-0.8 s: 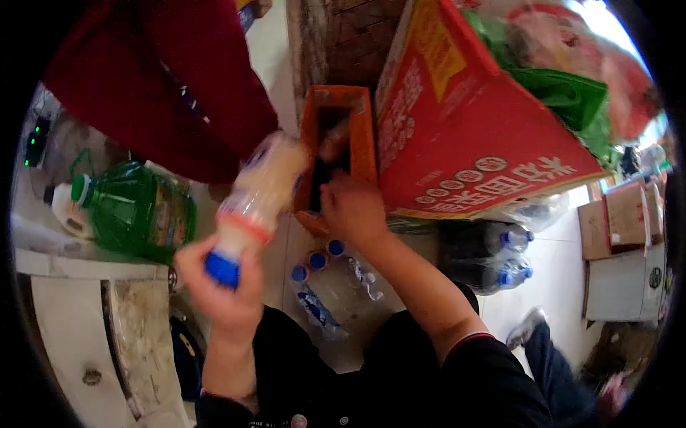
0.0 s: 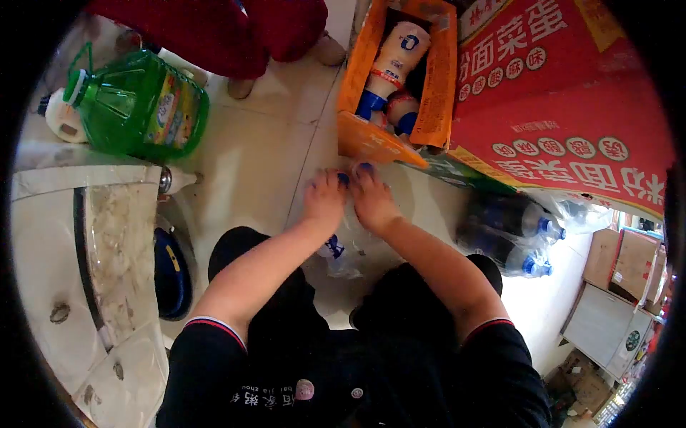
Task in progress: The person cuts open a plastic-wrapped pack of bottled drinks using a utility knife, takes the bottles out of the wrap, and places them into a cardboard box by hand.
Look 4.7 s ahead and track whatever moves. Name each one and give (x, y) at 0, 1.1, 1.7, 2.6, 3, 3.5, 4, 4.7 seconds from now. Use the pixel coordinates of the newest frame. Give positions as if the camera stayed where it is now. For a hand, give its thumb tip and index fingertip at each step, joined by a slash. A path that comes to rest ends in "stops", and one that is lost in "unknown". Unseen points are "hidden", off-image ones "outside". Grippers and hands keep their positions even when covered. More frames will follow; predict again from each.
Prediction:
milky drink bottle with blue cap: (325, 198) (270, 61) (399, 21) (386, 31) (386, 31) (386, 31) (386, 31) hidden
milky drink bottle with blue cap: (363, 182) (415, 264) (429, 74) (415, 104) (420, 112) (420, 112) (420, 112) (388, 40)
milky drink bottle with blue cap: (343, 190) (343, 190) (343, 190) (341, 204) (353, 218) outside (425, 35) (425, 35)
clear plastic wrap with blue print: (343, 238) (343, 238) (343, 238) (343, 238) (342, 223) (329, 215) (383, 235) (374, 253)
left hand: (334, 197)/(338, 185) (213, 94)/(174, 63) (387, 51)/(390, 36) (354, 190)/(351, 171) (354, 219)/(347, 200) (229, 19)/(186, 36) (402, 113)/(390, 68) (413, 90)/(394, 22)
right hand: (356, 203)/(350, 186) (434, 284)/(455, 240) (368, 117)/(405, 76) (382, 179)/(400, 131) (361, 223)/(379, 191) (355, 235)/(355, 231) (411, 275)/(420, 273) (385, 297)/(395, 297)

